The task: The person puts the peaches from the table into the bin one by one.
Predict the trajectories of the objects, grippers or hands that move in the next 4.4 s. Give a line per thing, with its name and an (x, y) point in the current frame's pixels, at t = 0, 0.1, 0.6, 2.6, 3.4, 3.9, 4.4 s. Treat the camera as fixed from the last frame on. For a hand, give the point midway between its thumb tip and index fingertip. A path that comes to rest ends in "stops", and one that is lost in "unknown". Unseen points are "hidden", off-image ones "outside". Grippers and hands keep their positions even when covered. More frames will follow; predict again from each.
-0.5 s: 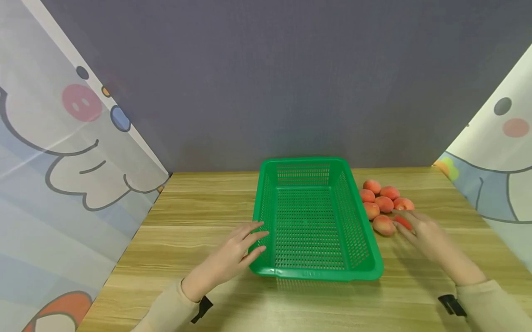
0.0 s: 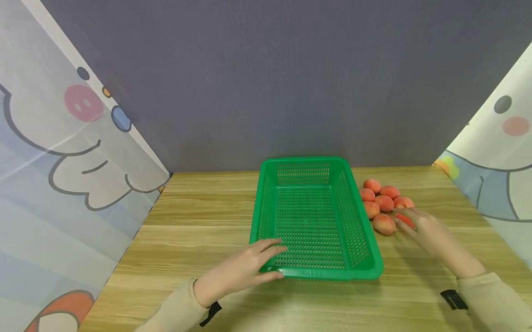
pale pink-orange peach: (384, 224) (384, 224) (384, 224) (382, 223) (386, 208) (388, 200) (380, 187)
left hand: (285, 269) (286, 272) (292, 282) stops
right hand: (400, 219) (401, 219) (395, 223) (384, 215) unknown

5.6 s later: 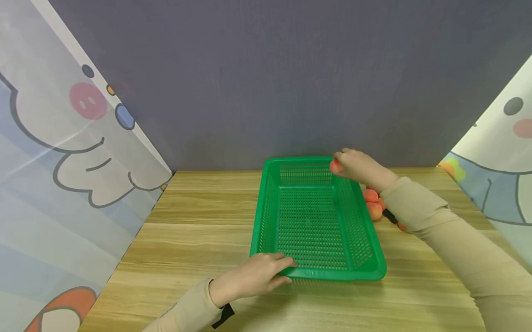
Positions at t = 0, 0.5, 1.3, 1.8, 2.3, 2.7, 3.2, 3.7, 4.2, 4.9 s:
pale pink-orange peach: (338, 167) (317, 169) (297, 180) (288, 186) stops
right hand: (340, 167) (319, 169) (297, 181) (288, 189) (286, 190) (283, 189) (283, 190) (280, 187) (281, 183) (278, 179)

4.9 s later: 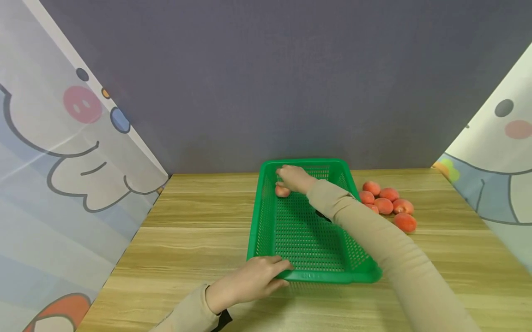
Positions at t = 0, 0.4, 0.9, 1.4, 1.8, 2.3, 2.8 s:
right hand: (275, 181) (278, 179) (290, 182) (314, 179) (341, 176) (370, 182) (385, 190)

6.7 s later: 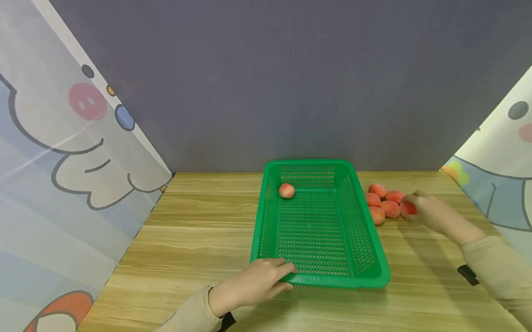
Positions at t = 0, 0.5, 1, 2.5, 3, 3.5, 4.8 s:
deep red peach: (409, 208) (407, 196) (401, 186) (352, 170) (332, 171) (320, 173) (312, 184)
right hand: (413, 212) (407, 200) (404, 188) (354, 173) (331, 174) (320, 176) (310, 184)

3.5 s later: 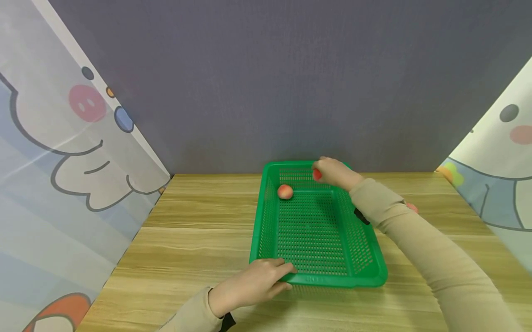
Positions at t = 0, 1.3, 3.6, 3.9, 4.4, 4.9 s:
deep red peach: (318, 174) (310, 185) (313, 193) stops
right hand: (318, 177) (309, 185) (312, 193) (312, 192) (309, 188) (310, 184)

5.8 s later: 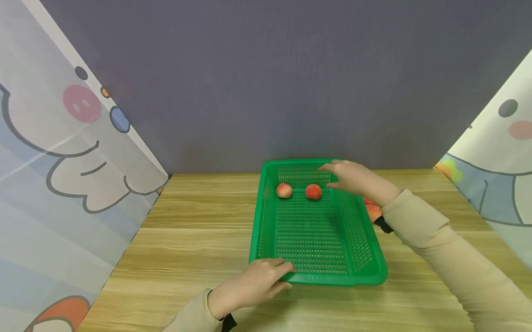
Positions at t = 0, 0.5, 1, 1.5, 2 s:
right hand: (326, 180) (343, 175) (365, 174) (377, 180) (379, 192)

